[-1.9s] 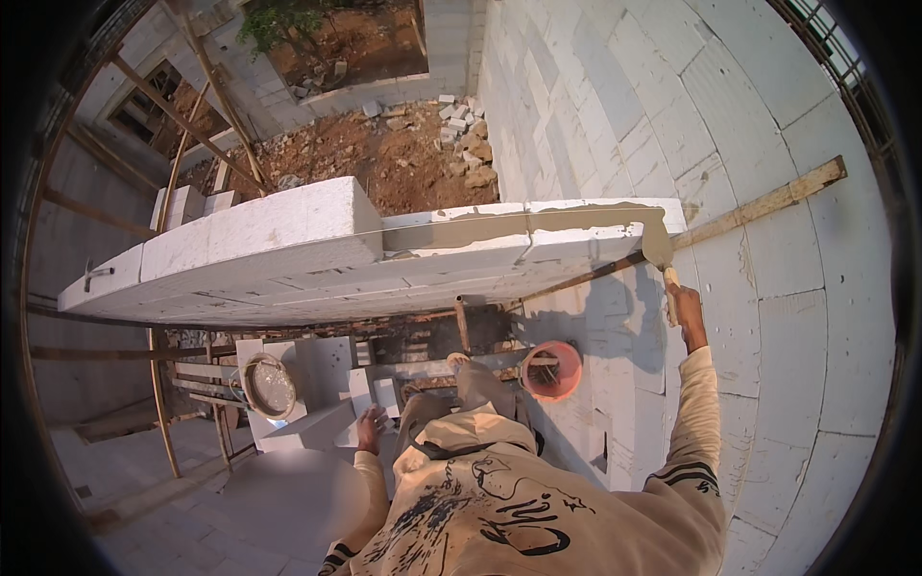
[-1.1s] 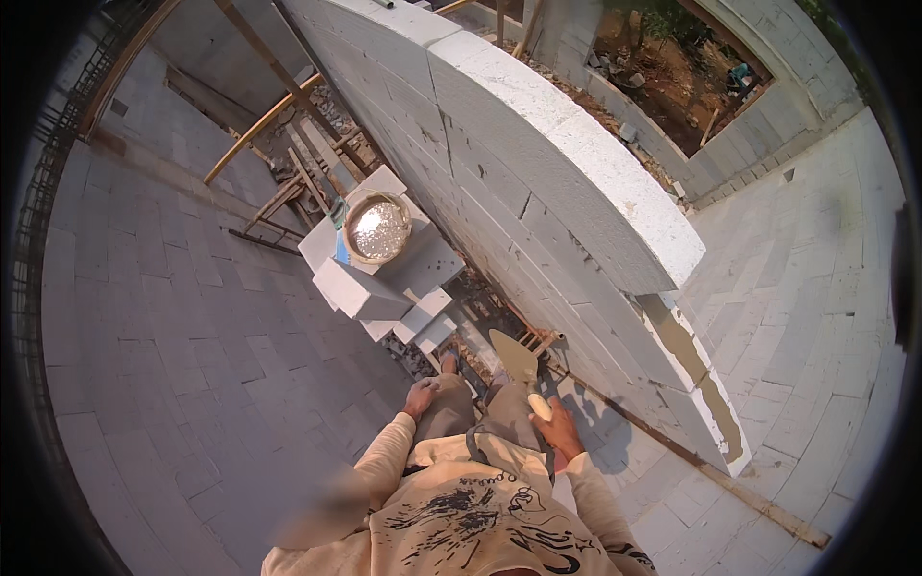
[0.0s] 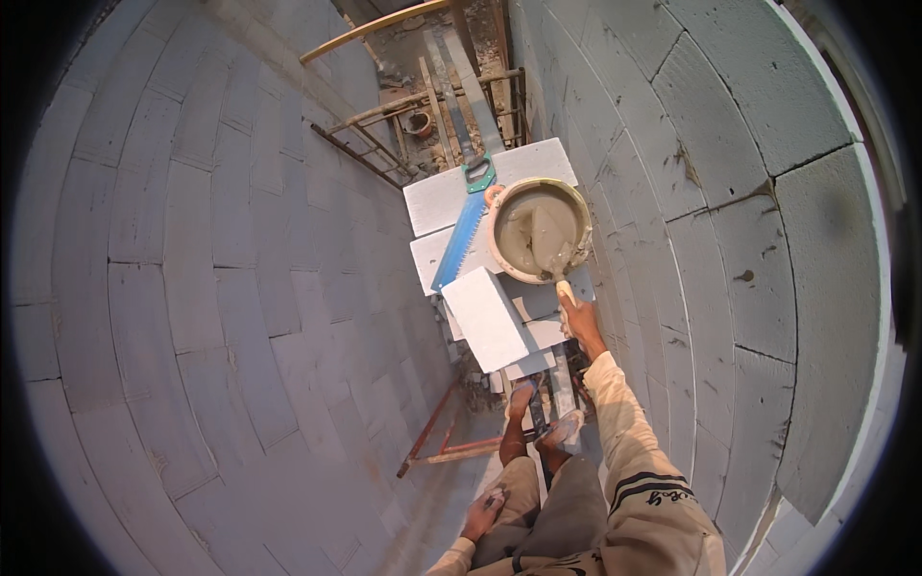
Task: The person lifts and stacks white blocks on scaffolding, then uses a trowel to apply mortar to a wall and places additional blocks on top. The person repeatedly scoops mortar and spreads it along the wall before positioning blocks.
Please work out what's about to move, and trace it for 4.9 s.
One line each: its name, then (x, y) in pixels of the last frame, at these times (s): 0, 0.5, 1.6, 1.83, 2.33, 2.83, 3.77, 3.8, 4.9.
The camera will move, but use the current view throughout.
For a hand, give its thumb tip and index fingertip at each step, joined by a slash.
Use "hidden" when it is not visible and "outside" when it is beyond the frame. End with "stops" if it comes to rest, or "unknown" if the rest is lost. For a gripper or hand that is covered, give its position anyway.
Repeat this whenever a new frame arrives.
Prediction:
mortar trowel with wooden handle: (553, 259) (627, 376) outside outside outside (728, 572) (541, 259) (542, 252) (504, 367)
left hand: (503, 498)/(499, 492) (490, 480)/(492, 475) (558, 455)/(553, 449) (560, 455)/(556, 452) (576, 464)/(569, 456) (520, 456)/(520, 454) (483, 510)/(488, 506) (484, 507)/(489, 503) (489, 493)/(495, 489)
right hand: (561, 291)/(559, 308) (627, 424)/(612, 434) outside outside outside outside (554, 277)/(555, 290) (558, 280)/(558, 293) (516, 440)/(530, 427)

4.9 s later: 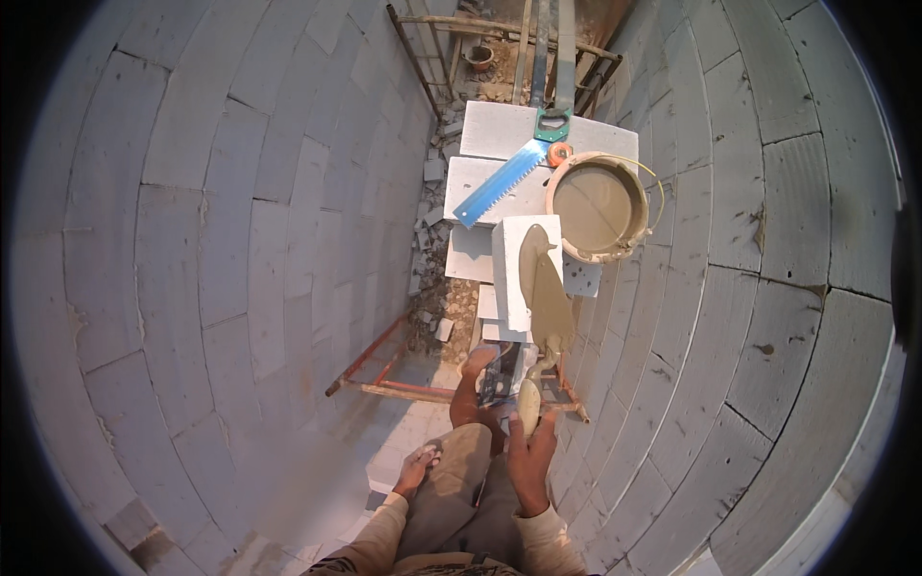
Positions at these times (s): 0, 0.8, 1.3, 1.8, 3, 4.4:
mortar trowel with wooden handle: (547, 334) (593, 240) (581, 237) (581, 230) (581, 230) hidden
white aerated concrete block: (521, 272) (521, 272) (521, 272) (521, 272) (512, 320) hidden
left hand: (431, 452)/(437, 448) (420, 444)/(424, 440) (423, 438)/(428, 436) (424, 425)/(428, 421) (480, 234)/(489, 231) unknown
right hand: (514, 415)/(531, 405) (594, 259)/(577, 266) (575, 260)/(562, 263) (572, 257)/(561, 261) (511, 344)/(538, 328) unknown

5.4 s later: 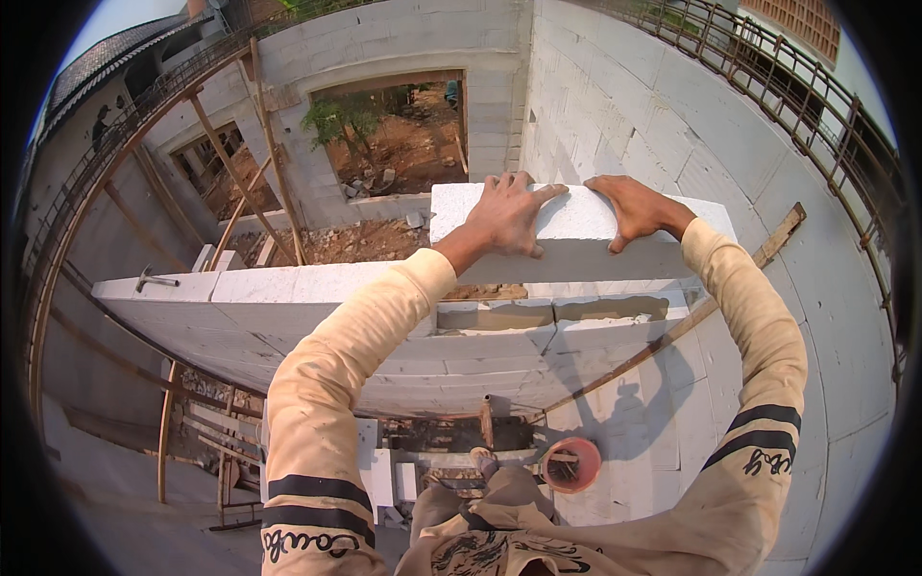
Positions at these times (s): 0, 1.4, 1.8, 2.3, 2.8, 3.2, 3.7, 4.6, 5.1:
white aerated concrete block: (579, 233) (548, 293) (543, 287) (548, 288) (561, 299) (563, 297) (559, 302) stops
left hand: (533, 257)/(559, 191) (488, 292)/(488, 235) (430, 322)/(433, 256) (430, 318)/(432, 256) (430, 286)/(423, 257) stops
right hand: (617, 248)/(590, 185) (575, 306)/(554, 253) (573, 308)/(555, 252) (570, 306)/(553, 248) (680, 321)/(674, 316) (678, 287)/(666, 279) stops

